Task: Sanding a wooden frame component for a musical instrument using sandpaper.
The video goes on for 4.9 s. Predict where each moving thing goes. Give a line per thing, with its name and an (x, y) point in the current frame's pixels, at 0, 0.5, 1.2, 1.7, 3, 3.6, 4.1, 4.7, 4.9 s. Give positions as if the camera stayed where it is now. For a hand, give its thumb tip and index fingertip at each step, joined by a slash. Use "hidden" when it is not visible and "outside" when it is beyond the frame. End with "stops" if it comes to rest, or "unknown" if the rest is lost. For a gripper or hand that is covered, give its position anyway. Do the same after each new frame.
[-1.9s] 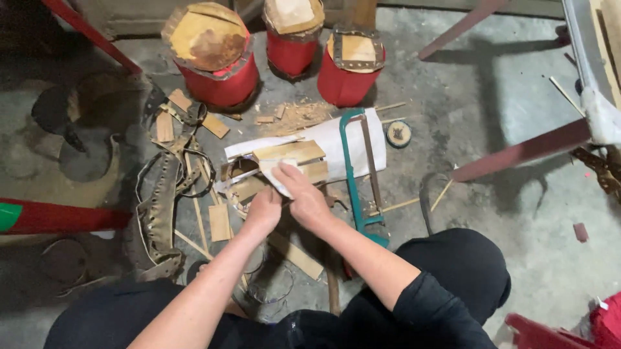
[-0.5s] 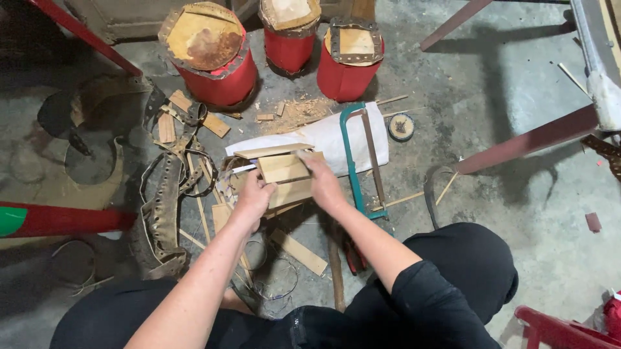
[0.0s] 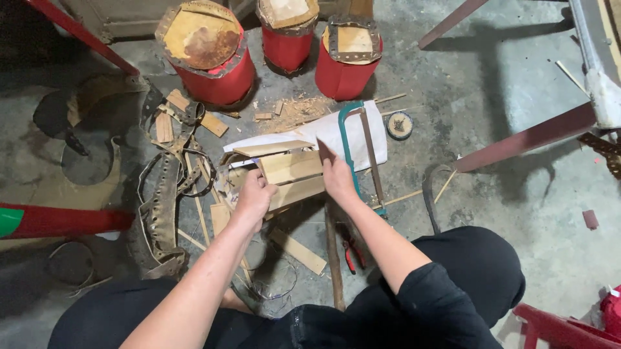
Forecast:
slatted wooden drum frame: (277, 175) (272, 172) (272, 172) (273, 175) (274, 178) (273, 187) (276, 189) (274, 183) (273, 184)
piece of sandpaper: (324, 151) (309, 152) (282, 166) (309, 156) (307, 158) (306, 161) (280, 171) (310, 155) (276, 168)
left hand: (276, 190)/(265, 170) (286, 189)/(277, 174) (280, 188)/(275, 179) (286, 194)/(278, 182) (281, 194)/(274, 186) (283, 191)/(279, 181) (279, 194)/(274, 186) (291, 194)/(287, 183) (277, 190)/(279, 181)
right hand: (326, 160)/(324, 154) (315, 175)/(307, 155) (304, 184)/(281, 165) (322, 176)/(310, 157) (314, 175)/(307, 158) (315, 183)/(297, 159) (304, 192)/(281, 171) (317, 172)/(311, 155) (292, 183)/(275, 165)

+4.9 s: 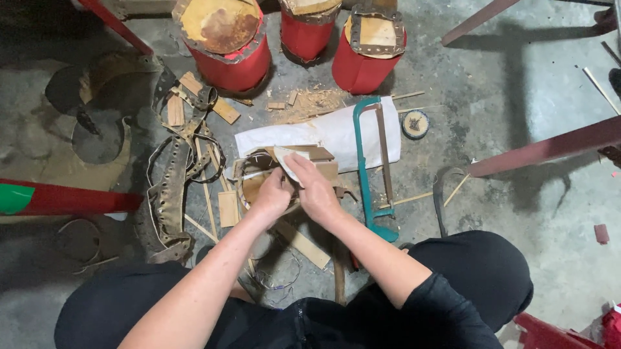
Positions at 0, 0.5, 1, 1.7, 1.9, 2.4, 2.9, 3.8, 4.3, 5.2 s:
slatted wooden drum frame: (283, 177) (281, 171) (280, 167) (277, 169) (276, 169) (277, 172) (276, 171) (277, 159) (277, 159) (280, 166)
piece of sandpaper: (287, 161) (330, 141) (286, 157) (312, 153) (312, 151) (312, 152) (303, 158) (329, 145) (318, 143) (283, 169)
left hand: (287, 184)/(289, 175) (297, 184)/(298, 168) (291, 183)/(292, 170) (294, 181)/(284, 161) (289, 168)/(283, 168) (293, 180)/(285, 175) (291, 179)/(271, 167) (291, 175)/(283, 166) (290, 183)/(282, 179) (285, 189)/(282, 180)
right hand: (303, 178)/(286, 159) (332, 152)/(329, 135) (311, 177)/(283, 155) (319, 176)/(311, 154) (318, 173)/(308, 151) (321, 174)/(305, 151) (312, 178)/(304, 155) (330, 155)/(324, 136) (329, 172)/(317, 148) (306, 192)/(279, 164)

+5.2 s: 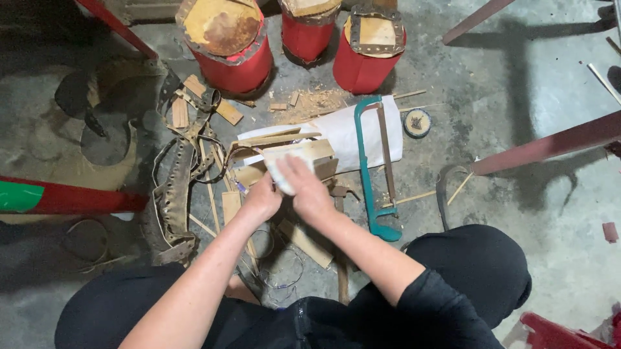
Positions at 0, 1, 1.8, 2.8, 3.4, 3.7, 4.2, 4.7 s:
slatted wooden drum frame: (280, 166) (280, 174) (277, 179) (281, 167) (285, 159) stops
piece of sandpaper: (283, 169) (283, 163) (306, 159) (328, 147) (303, 148) (320, 141) (295, 155) (317, 148)
left hand: (285, 188)/(283, 180) (290, 190)/(284, 172) (260, 151)/(265, 168) (290, 171)/(293, 177) (292, 163)/(291, 181) (292, 167)/(294, 187) (290, 167)/(292, 188) (288, 170)/(267, 166)
right hand: (307, 192)/(279, 164) (307, 188)/(278, 162) (319, 177)/(306, 157) (330, 159)/(326, 144) (312, 169)/(296, 145) (326, 169)/(318, 142) (312, 182)/(291, 152) (325, 169)/(317, 146)

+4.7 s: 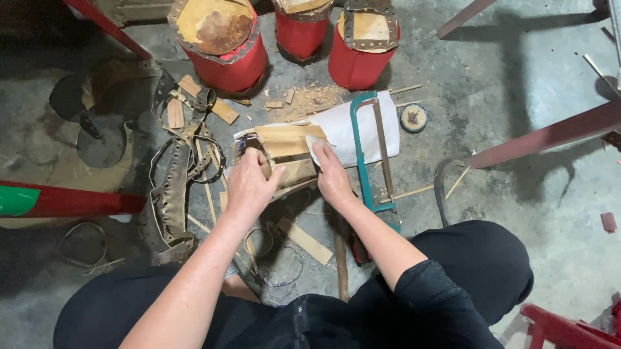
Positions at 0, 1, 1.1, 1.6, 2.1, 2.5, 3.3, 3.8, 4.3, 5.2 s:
slatted wooden drum frame: (281, 160) (282, 165) (283, 165) (282, 166) (282, 169) (287, 172) (287, 160) stops
piece of sandpaper: (314, 146) (313, 149) (312, 148) (298, 153) (293, 156) (333, 144) (304, 147) (344, 143) (314, 143) (320, 140)
left hand: (285, 169)/(264, 165) (281, 174)/(278, 146) (281, 174)/(271, 149) (284, 173)/(272, 158) (286, 170)/(280, 159) (289, 180)/(290, 177) (294, 182)/(295, 178) (294, 185)/(291, 183) (295, 187)/(294, 187) (293, 174)/(263, 143)
right hand: (323, 167)/(315, 144) (324, 170)/(314, 147) (323, 170)/(314, 147) (305, 172)/(295, 155) (308, 172)/(286, 155) (335, 155)/(329, 138) (319, 163)/(302, 145) (343, 160)/(339, 136) (322, 169)/(308, 148) (329, 165)/(320, 141)

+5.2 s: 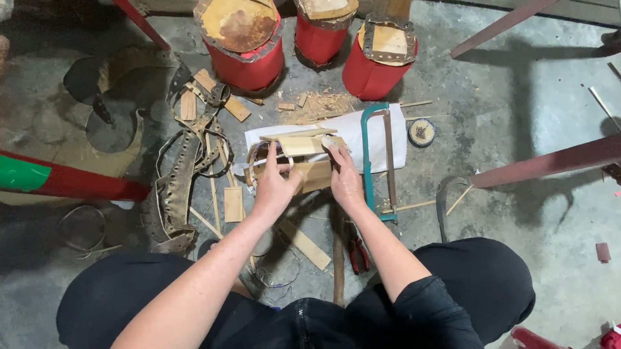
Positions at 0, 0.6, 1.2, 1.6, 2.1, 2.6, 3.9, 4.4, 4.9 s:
piece of sandpaper: (330, 144) (323, 150) (294, 169) (297, 166) (325, 156) (351, 147) (349, 151) (313, 168) (302, 167)
left hand: (305, 176)/(277, 142) (280, 169)/(263, 149) (279, 169)/(263, 146) (282, 168)/(263, 147) (274, 158)/(262, 152) (292, 174)/(284, 156) (283, 173)/(270, 171) (297, 180)/(290, 169) (298, 183)/(291, 172)
right hand: (337, 171)/(330, 146) (334, 179)/(322, 151) (313, 193)/(291, 162) (314, 188)/(294, 161) (332, 173)/(328, 152) (351, 156)/(351, 140) (349, 168)/(348, 152) (310, 180)/(302, 163) (304, 181)/(293, 163)

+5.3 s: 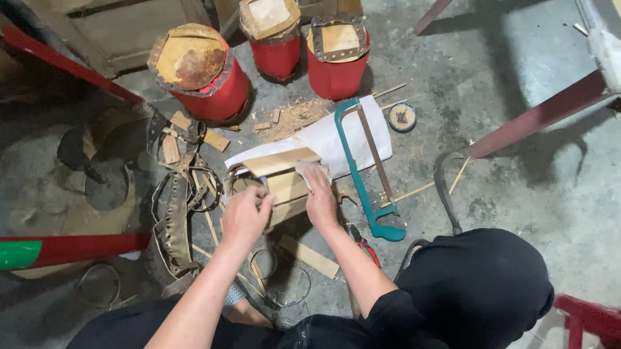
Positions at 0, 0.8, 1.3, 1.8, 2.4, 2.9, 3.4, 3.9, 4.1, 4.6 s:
piece of sandpaper: (311, 172) (288, 185) (314, 176) (322, 157) (287, 174) (302, 166) (297, 172) (277, 183) (298, 170) (311, 168)
left hand: (277, 197)/(267, 199) (270, 198)/(265, 187) (270, 205)/(266, 190) (268, 206)/(266, 185) (272, 213)/(274, 194) (281, 213)/(276, 195) (254, 185)/(243, 185) (251, 174)/(248, 180) (245, 181)/(246, 193) (251, 182)/(250, 194)
right hand: (311, 190)/(304, 170) (287, 203)/(269, 184) (318, 193)/(306, 171) (329, 171)/(320, 153) (287, 190)/(273, 177) (304, 186)/(291, 165) (301, 192)/(292, 173) (286, 197)/(271, 182) (302, 189)/(286, 172) (314, 188)/(304, 169)

